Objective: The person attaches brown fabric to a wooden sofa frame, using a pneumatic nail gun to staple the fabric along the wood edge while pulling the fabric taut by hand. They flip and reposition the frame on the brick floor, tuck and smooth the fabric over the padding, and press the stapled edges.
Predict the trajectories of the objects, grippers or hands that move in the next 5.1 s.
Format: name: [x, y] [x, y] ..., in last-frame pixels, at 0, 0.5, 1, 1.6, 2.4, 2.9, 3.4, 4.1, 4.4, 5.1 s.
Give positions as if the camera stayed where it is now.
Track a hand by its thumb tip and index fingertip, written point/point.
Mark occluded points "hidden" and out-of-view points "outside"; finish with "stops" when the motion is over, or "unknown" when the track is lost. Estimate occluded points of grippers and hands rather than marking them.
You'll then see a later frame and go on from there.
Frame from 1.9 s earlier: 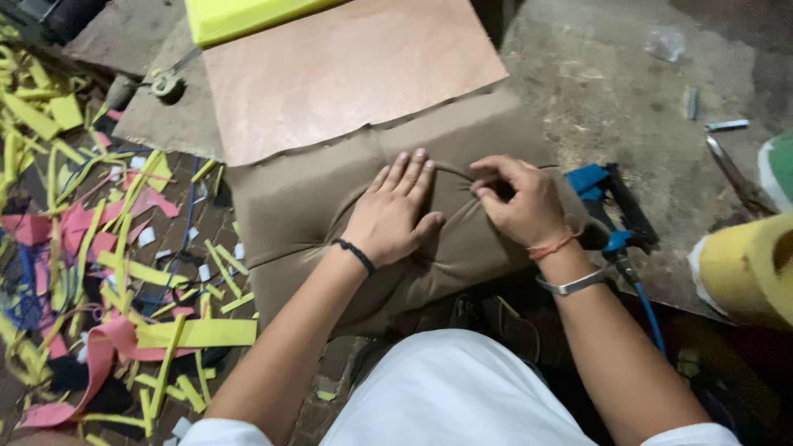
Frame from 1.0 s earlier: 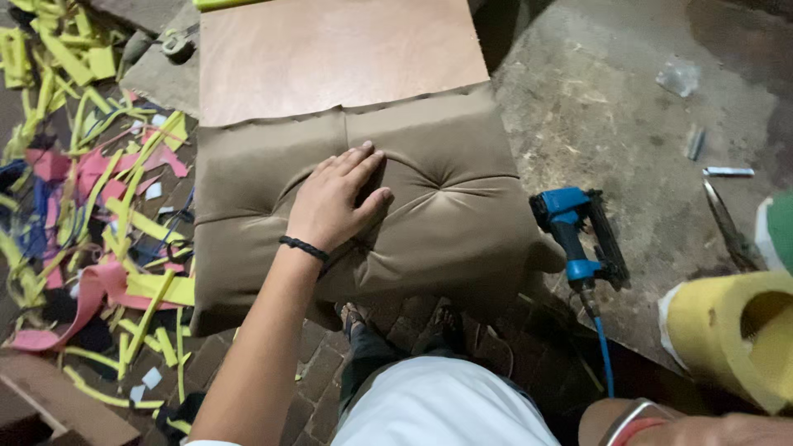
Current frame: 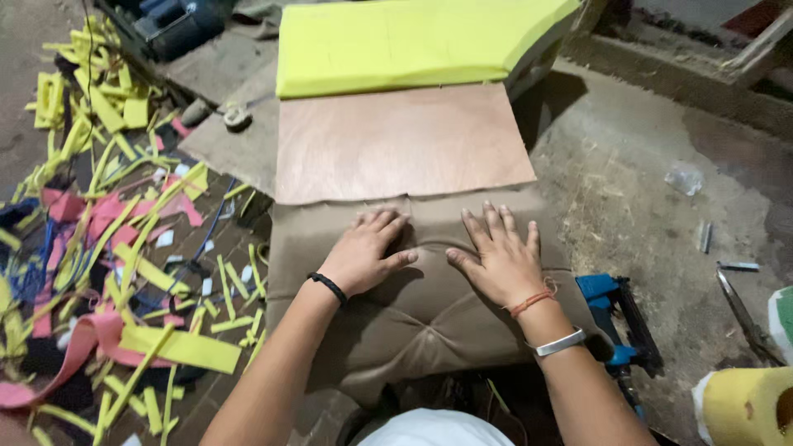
wooden sofa frame with brown fabric and yellow foam: [409, 198] [409, 198] [409, 198] [409, 198] [409, 198] [398, 206] [390, 283] outside outside outside
left hand: [414, 257]/[405, 218] [402, 245]/[401, 204] [420, 208]/[424, 179] [407, 172]/[412, 155] [345, 243]/[331, 210] [268, 265]/[285, 265] outside/[244, 412] outside outside outside
right hand: [449, 254]/[467, 210] [437, 233]/[461, 204] [436, 203]/[450, 187] [428, 81]/[434, 86] [594, 220]/[598, 212] [532, 206]/[513, 206] [554, 311]/[532, 283] outside outside [285, 366]/[275, 379]

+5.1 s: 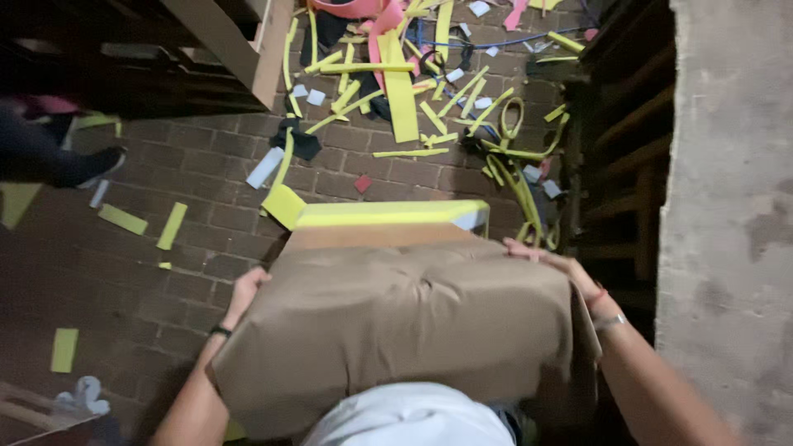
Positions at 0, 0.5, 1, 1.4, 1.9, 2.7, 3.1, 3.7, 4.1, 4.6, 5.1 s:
wooden sofa frame with brown fabric and yellow foam: [409, 304] [407, 261] [417, 179] [422, 189] [407, 175] [409, 173] [413, 186] [425, 207] [436, 234] [432, 224] [430, 221]
left hand: [279, 272]/[279, 280] [297, 223]/[320, 233] [291, 222]/[287, 218] [287, 232]/[295, 234] [252, 120]/[275, 125] [261, 144]/[267, 138] [259, 207]/[266, 207] [354, 128]/[366, 124] [381, 155]/[400, 145] [382, 158]/[401, 148] [381, 150]/[396, 140]
right hand: [536, 258]/[507, 250] [485, 206]/[502, 180] [398, 226]/[404, 189] [397, 238]/[410, 205] [444, 111]/[455, 101] [412, 206]/[410, 205] [381, 195]/[411, 200] [399, 200]/[408, 200] [412, 239]/[416, 235] [392, 178]/[392, 181] [368, 131]/[373, 130]

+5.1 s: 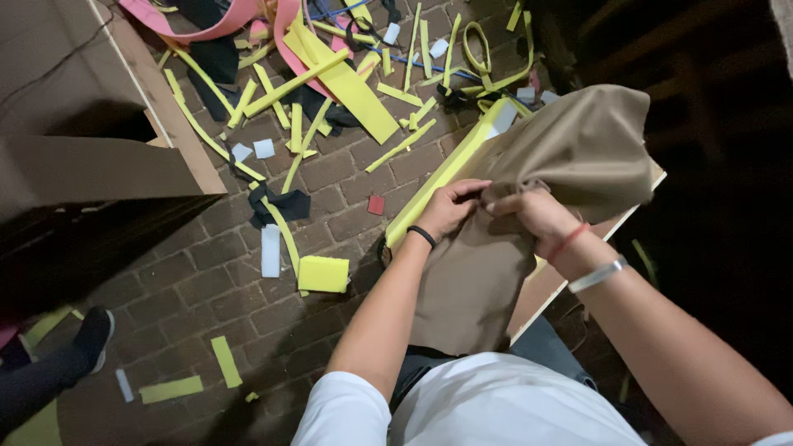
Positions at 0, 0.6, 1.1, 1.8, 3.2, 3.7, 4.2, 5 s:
wooden sofa frame with brown fabric and yellow foam: [520, 217] [524, 223] [524, 217] [529, 233] [540, 242] [540, 238] [530, 227] [525, 229]
left hand: [480, 201]/[490, 182] [481, 262]/[482, 220] [427, 325]/[436, 316] [537, 258]/[552, 235] [540, 280]/[555, 264] [550, 280]/[556, 273] [543, 301]/[558, 281] [554, 282]/[570, 237]
right hand: [491, 205]/[486, 197] [535, 259]/[542, 241] [546, 240]/[546, 228] [548, 269]/[545, 257] [552, 281]/[556, 273] [582, 283]/[574, 280] [592, 247]/[563, 251] [581, 250]/[557, 252]

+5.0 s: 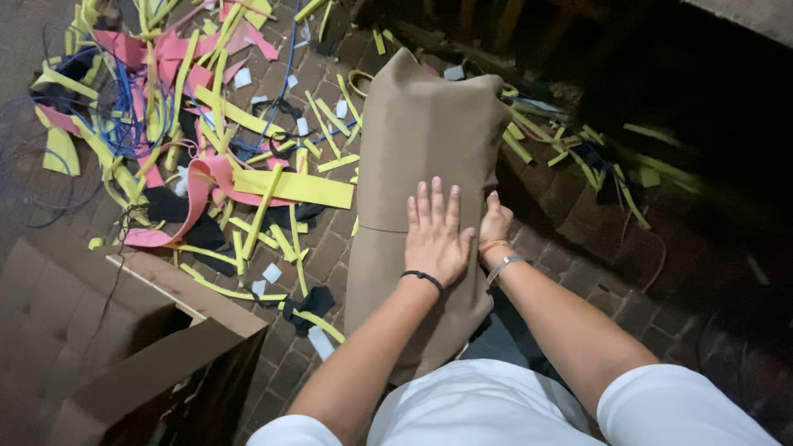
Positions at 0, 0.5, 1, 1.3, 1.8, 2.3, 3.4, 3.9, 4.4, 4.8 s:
wooden sofa frame with brown fabric and yellow foam: [421, 204] [418, 213] [443, 216] [428, 212] [397, 196] [370, 194] [385, 199] [376, 198] [394, 207] [415, 223]
blue pneumatic nail gun: hidden outside outside outside [488, 230] [436, 227] outside outside stops
left hand: [470, 232]/[450, 187] [471, 230]/[442, 182] [477, 233]/[445, 177] [467, 230]/[433, 175] [409, 225]/[379, 171] [388, 224]/[356, 170] [458, 220]/[425, 172] [450, 259]/[398, 246] [399, 336]/[391, 329] [426, 368]/[405, 358]
right hand: [494, 183]/[477, 201] [490, 175]/[490, 180] outside outside [492, 244]/[485, 232] [449, 243]/[441, 231] outside [456, 120]/[438, 113] [467, 332]/[423, 311] [472, 334]/[448, 326]

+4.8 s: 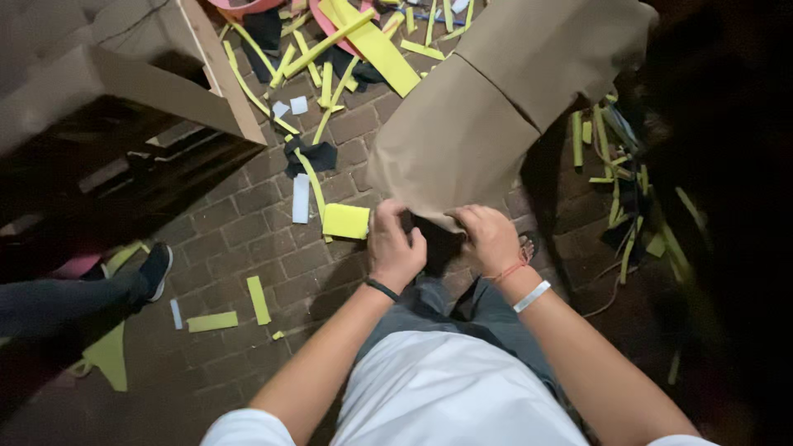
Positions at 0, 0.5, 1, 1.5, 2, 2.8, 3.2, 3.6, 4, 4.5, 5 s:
wooden sofa frame with brown fabric and yellow foam: [502, 99] [507, 99] [450, 144] [355, 114] [345, 158] [340, 154] [346, 166] [341, 153] [334, 152] [326, 155] [315, 154]
blue pneumatic nail gun: outside outside outside outside outside outside outside outside [490, 127] [452, 151] [427, 138]
left hand: [418, 225]/[410, 203] [440, 136]/[419, 99] [397, 189]/[356, 168] [395, 165]/[337, 179] [376, 193]/[337, 173] [431, 167]/[383, 153] [437, 175]/[385, 155] [442, 179]/[383, 155] [433, 199]/[371, 157] [422, 207]/[372, 164] [335, 180]/[288, 183]
right hand: [467, 233]/[455, 211] [449, 238]/[443, 219] [438, 284]/[431, 278] [481, 150]/[473, 151] [463, 186]/[445, 189] [460, 191]/[455, 180] outside outside [498, 140]/[485, 132] [468, 161]/[458, 160] [446, 144]/[424, 140]

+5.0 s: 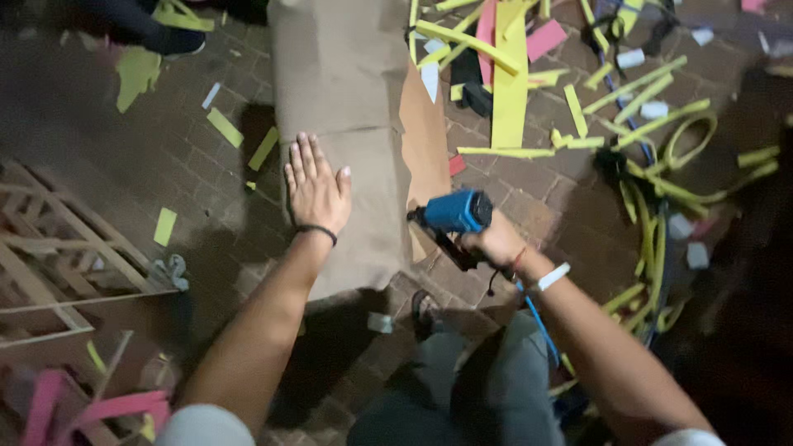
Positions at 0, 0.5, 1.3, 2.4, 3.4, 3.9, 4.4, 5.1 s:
wooden sofa frame with brown fabric and yellow foam: [353, 136] [358, 138] [355, 150] [389, 120] [466, 134] [448, 126] [449, 122] [449, 132]
blue pneumatic nail gun: [454, 222] [453, 189] [448, 216] [516, 199] [531, 340] outside hidden hidden
left hand: [345, 172]/[306, 136] [402, 194]/[366, 153] [416, 250]/[360, 197] [354, 204]/[338, 188] [477, 246]/[500, 189] [447, 254]/[471, 187] [456, 234]/[484, 191] [464, 248]/[497, 230]
right hand: [463, 243]/[454, 218] [465, 212]/[457, 189] [457, 239]/[443, 226] [504, 233]/[509, 219] [494, 336]/[511, 324] outside [556, 298]/[546, 294] [482, 246]/[478, 257]

